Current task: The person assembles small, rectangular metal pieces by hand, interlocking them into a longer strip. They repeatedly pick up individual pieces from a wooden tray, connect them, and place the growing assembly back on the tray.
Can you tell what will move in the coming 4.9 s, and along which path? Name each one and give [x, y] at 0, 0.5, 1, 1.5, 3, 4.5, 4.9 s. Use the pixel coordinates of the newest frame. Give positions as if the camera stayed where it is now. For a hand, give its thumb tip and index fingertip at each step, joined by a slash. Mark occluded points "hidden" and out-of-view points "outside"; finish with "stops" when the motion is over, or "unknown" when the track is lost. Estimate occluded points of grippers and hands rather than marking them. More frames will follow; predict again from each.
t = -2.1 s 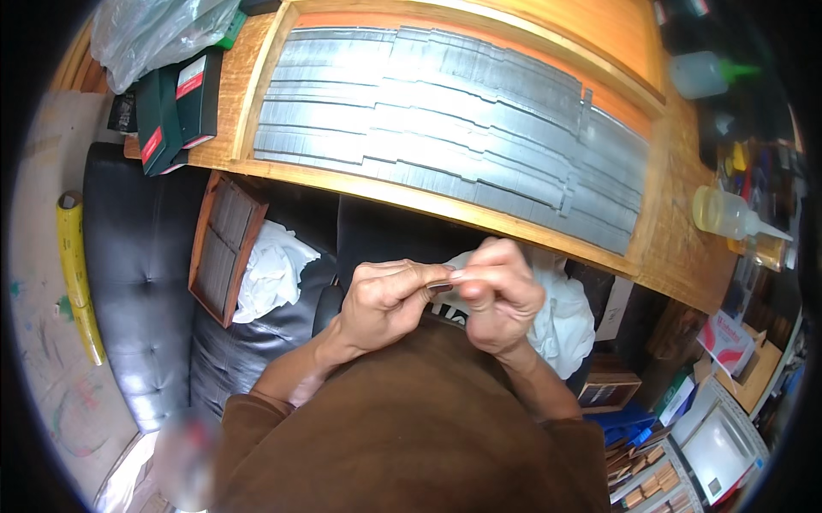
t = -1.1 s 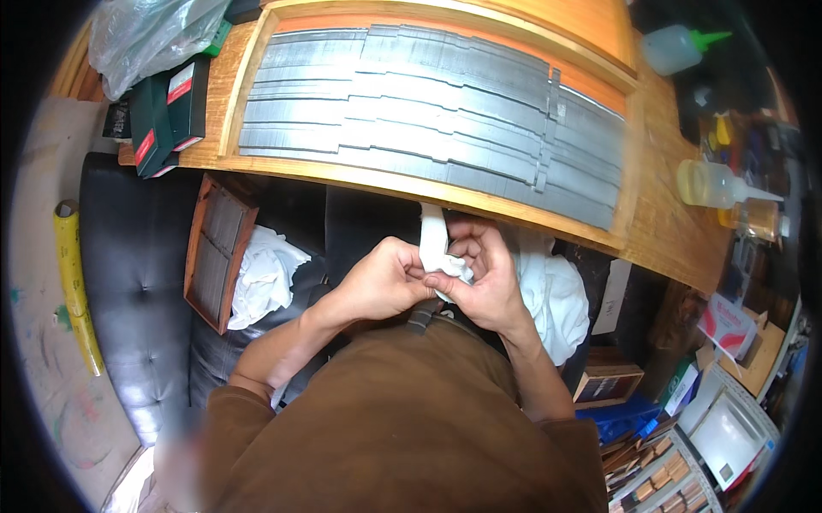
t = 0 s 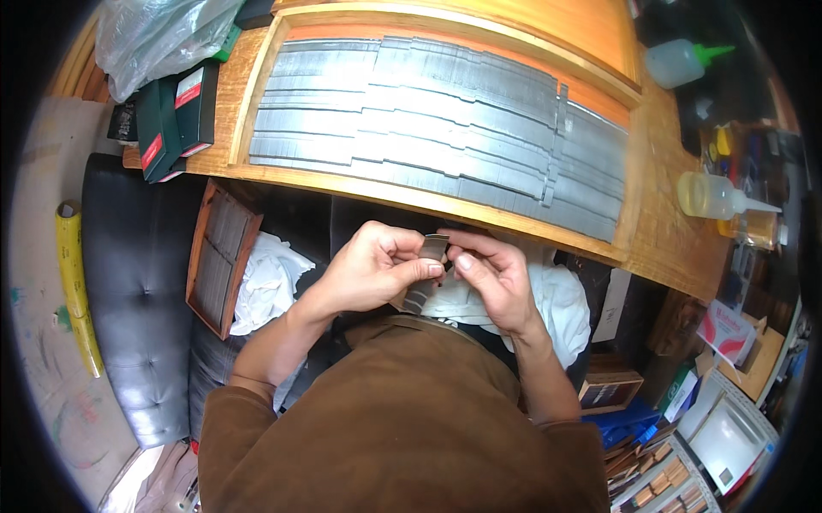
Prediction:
bundle of thin metal needles: [428, 267] [424, 263] [414, 271] [416, 273] [416, 277] stops
left hand: [436, 271]/[435, 273] [442, 258]/[445, 258] [412, 276]/[428, 269] [414, 275]/[431, 265] [412, 277]/[427, 268] [413, 284]/[430, 276] [414, 282]/[432, 275]
right hand: [457, 259]/[445, 234] [431, 246]/[430, 237] [414, 276]/[416, 261] [416, 279]/[417, 264] [412, 283]/[415, 269] [416, 286]/[423, 275] [416, 287]/[423, 276]

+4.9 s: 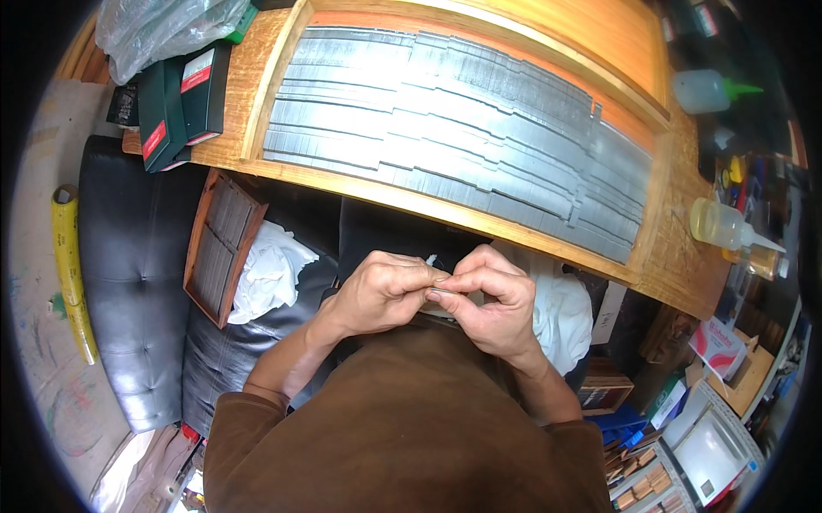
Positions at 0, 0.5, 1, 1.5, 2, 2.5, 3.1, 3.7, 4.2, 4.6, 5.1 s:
bundle of thin metal needles: [433, 289] [432, 289] [433, 294] [433, 292] [433, 292] [432, 292] [431, 291] [430, 290] [424, 289] [453, 290] [468, 302]
single thin metal needle: hidden hidden hidden hidden hidden hidden hidden hidden [550, 325] [692, 303] hidden
left hand: [429, 288]/[449, 283] [428, 289]/[447, 278] [430, 295]/[451, 285] [431, 292]/[450, 283] [430, 293]/[446, 281] [431, 294]/[444, 281] [432, 294]/[445, 280] [434, 295]/[451, 280] [432, 291]/[443, 277] [456, 291]/[476, 279] [469, 307]/[486, 291]
right hand: [433, 295]/[441, 285] [430, 297]/[436, 284] [433, 300]/[440, 289] [432, 300]/[437, 286] [435, 299]/[444, 285] [435, 298]/[441, 285] [437, 297]/[446, 287] [441, 292]/[449, 284] [565, 324]/[576, 326] [711, 295]/[717, 299] [477, 307]/[483, 295]

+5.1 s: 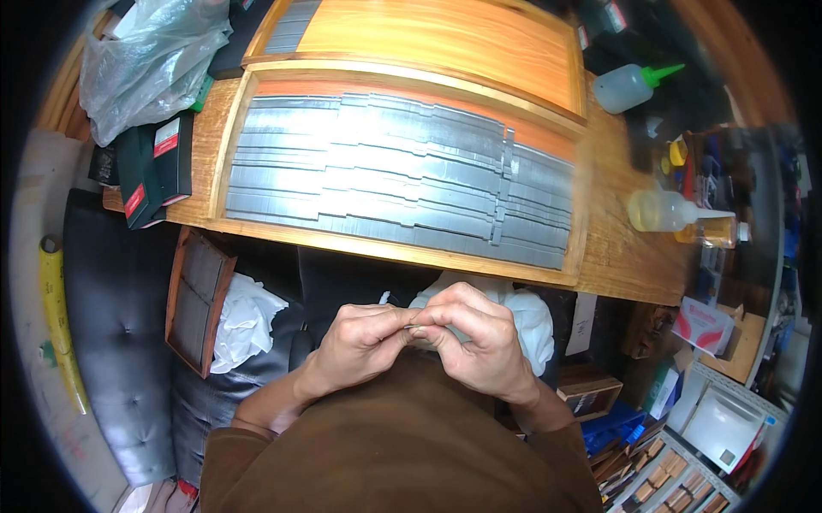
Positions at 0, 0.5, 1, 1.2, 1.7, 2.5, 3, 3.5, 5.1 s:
bundle of thin metal needles: [412, 326] [403, 339] [405, 322] [406, 323] [406, 320] [409, 315] [411, 315] [412, 307] [397, 297]
left hand: [417, 331]/[429, 314] [418, 326]/[423, 323] [423, 295]/[427, 297] [425, 296]/[429, 296] [422, 301]/[426, 301] [424, 294]/[422, 292] [424, 297]/[424, 294] [407, 314]/[415, 302] [399, 300]/[409, 288]
right hand: [420, 329]/[421, 317] [411, 308]/[410, 300] [419, 280]/[410, 281] [418, 278]/[411, 277] [416, 282]/[409, 282] [398, 390]/[401, 367] [390, 383]/[386, 371] [406, 314]/[407, 296] [395, 304]/[396, 285]

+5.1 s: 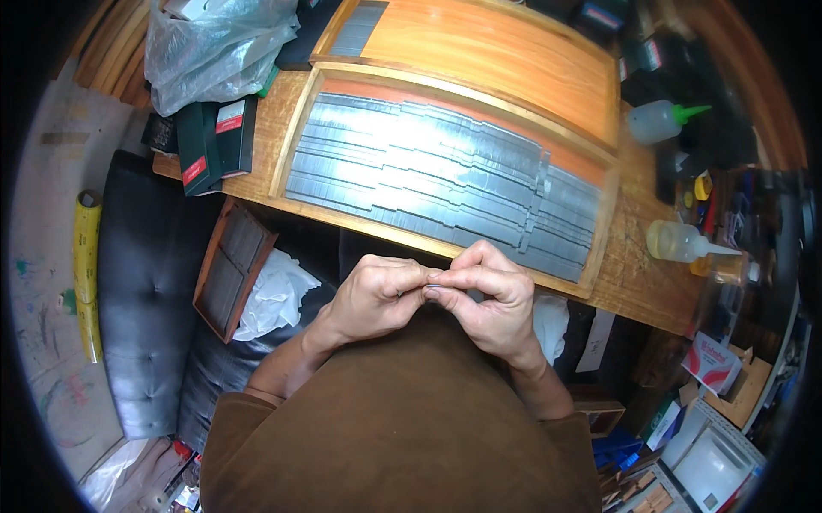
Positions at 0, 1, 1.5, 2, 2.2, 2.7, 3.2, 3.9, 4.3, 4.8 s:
bundle of thin metal needles: [432, 286] [436, 291] [434, 292] [433, 295] [434, 295] [436, 295] [434, 293] [463, 292] [482, 301] [449, 305]
left hand: [432, 290]/[443, 280] [431, 295]/[446, 283] [434, 300]/[445, 283] [435, 302]/[447, 285] [436, 303]/[448, 286] [439, 302]/[449, 286] [439, 298]/[451, 283] [475, 300]/[488, 292] [482, 315]/[487, 306] [456, 294]/[461, 283]
right hand: [429, 292]/[433, 275] [432, 297]/[437, 283] [434, 300]/[438, 285] [433, 303]/[442, 292] [433, 304]/[444, 294] [441, 298]/[448, 291] [443, 293]/[448, 287] [625, 293]/[626, 295] [487, 307]/[494, 297] [459, 361]/[460, 352]

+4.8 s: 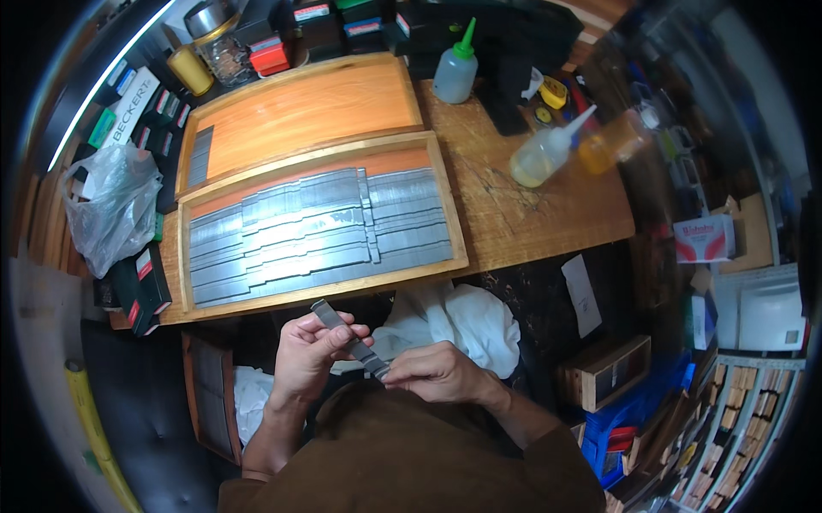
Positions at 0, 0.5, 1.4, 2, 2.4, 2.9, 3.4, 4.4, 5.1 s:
bundle of thin metal needles: [351, 340] [432, 322] [392, 348] [381, 345] [377, 356] [382, 365] [375, 364] [360, 366] [358, 370]
left hand: [345, 327]/[350, 316] [441, 334]/[441, 308] [389, 325]/[392, 314] [388, 325]/[392, 328] [385, 345]/[394, 343] [387, 351]/[396, 352] [379, 344]/[387, 343] [363, 346]/[373, 346] [360, 354]/[371, 353]
right hand: [394, 386]/[388, 377] [441, 352]/[454, 349] [403, 387]/[423, 383] [393, 362]/[407, 356] [376, 324]/[374, 330] [373, 330]/[372, 327] [363, 333]/[361, 326] [355, 336]/[345, 330] [353, 345]/[344, 339]

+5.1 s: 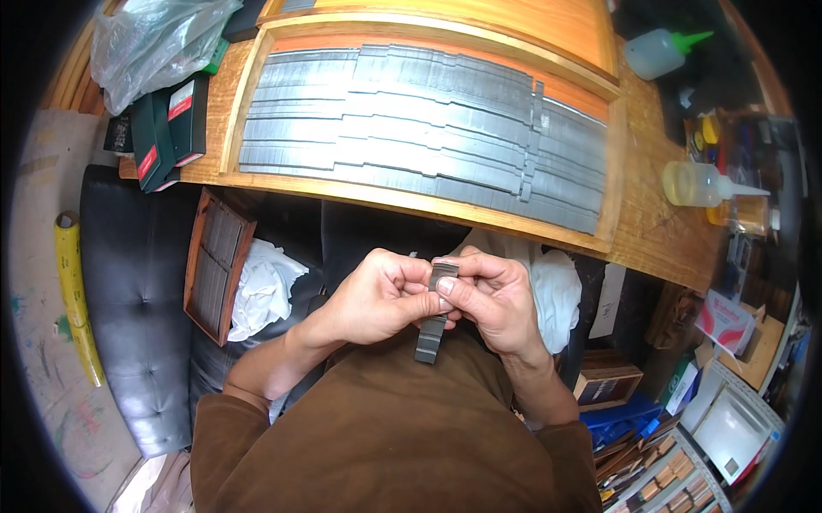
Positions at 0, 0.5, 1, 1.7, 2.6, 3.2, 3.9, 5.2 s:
bundle of thin metal needles: [435, 313] [419, 267] outside outside outside outside stops
left hand: [450, 297]/[460, 298] [424, 284]/[445, 242] [289, 62]/[269, 23] [360, 32]/[348, 8] [351, 10]/[333, 17] [457, 163]/[467, 126] [491, 194]/[499, 138] [497, 196]/[487, 151]
right hand: [443, 282]/[433, 270] [423, 279]/[421, 257] outside outside outside [581, 95]/[575, 93] [513, 146]/[537, 105] [522, 127]/[552, 108]

